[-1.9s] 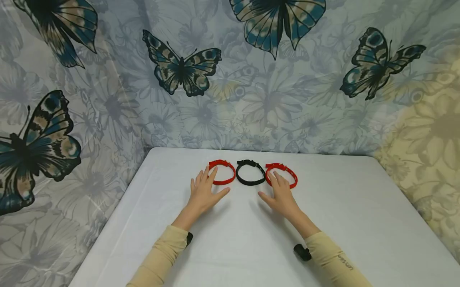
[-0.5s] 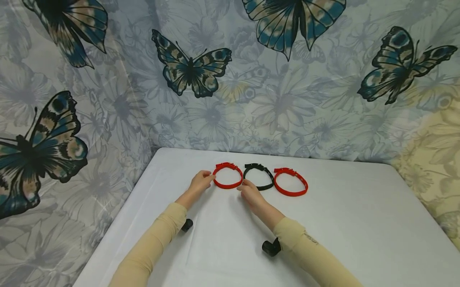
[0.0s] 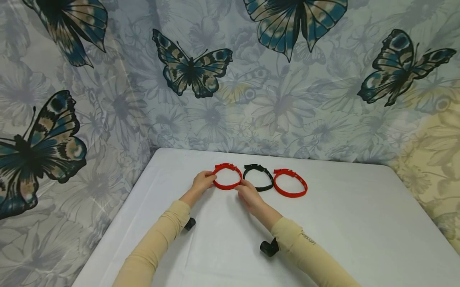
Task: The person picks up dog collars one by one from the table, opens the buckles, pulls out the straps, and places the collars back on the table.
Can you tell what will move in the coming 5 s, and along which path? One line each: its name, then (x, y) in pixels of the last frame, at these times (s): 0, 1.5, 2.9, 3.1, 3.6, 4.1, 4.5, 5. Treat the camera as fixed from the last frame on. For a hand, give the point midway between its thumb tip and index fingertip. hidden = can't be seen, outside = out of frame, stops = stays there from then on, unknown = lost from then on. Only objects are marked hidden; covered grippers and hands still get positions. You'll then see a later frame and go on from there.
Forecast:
red dog collar: (227, 176) (242, 194) (258, 219) stops
left hand: (220, 175) (232, 197) (247, 223) stops
right hand: (244, 184) (262, 199) (279, 224) (280, 224) (280, 223) (280, 224) (279, 224) (281, 218)

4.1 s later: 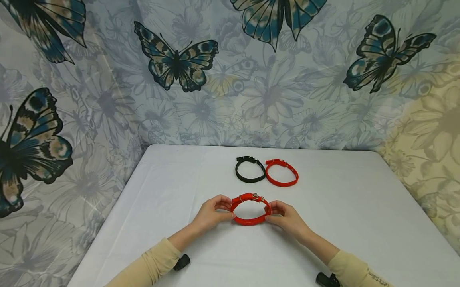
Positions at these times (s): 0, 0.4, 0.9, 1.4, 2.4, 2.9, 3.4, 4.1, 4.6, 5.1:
left hand: (240, 210) (240, 211) (240, 211) (241, 211) (243, 209) (244, 209) (248, 207) (248, 209) (252, 206) (253, 209)
right hand: (272, 213) (271, 213) (272, 208) (272, 209) (269, 207) (268, 207) (269, 207) (263, 206) stops

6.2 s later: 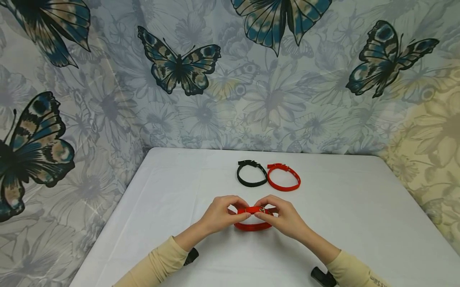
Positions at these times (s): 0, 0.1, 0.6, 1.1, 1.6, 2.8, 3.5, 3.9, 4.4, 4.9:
right hand: (261, 212) (261, 213) (262, 210) (259, 213) (258, 212) (260, 210) (257, 210) (257, 206) (261, 196) (265, 190)

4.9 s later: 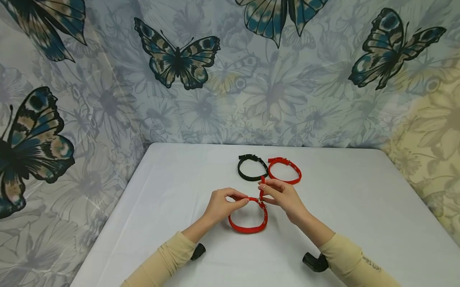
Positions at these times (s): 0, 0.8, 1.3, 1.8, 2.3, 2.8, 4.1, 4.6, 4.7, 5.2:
red dog collar: (249, 214) (244, 214) (243, 215) (245, 217) (246, 217) (248, 217) (253, 220) stops
left hand: (255, 200) (257, 200) (260, 202) (259, 202) (253, 200) (251, 198) (246, 205) stops
right hand: (266, 185) (266, 185) (265, 186) (264, 186) (265, 203) stops

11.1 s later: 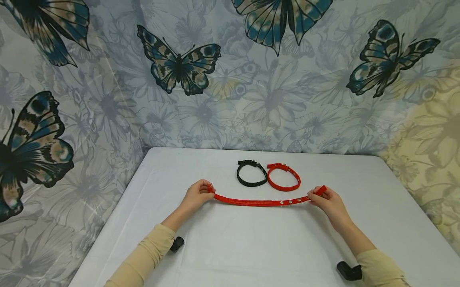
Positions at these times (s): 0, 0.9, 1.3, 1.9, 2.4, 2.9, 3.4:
left hand: (219, 192) (209, 196) (208, 197) (208, 198) (211, 196) (226, 192) (240, 181)
right hand: (316, 193) (322, 208) (322, 208) (322, 209) (319, 206) (294, 202) (278, 187)

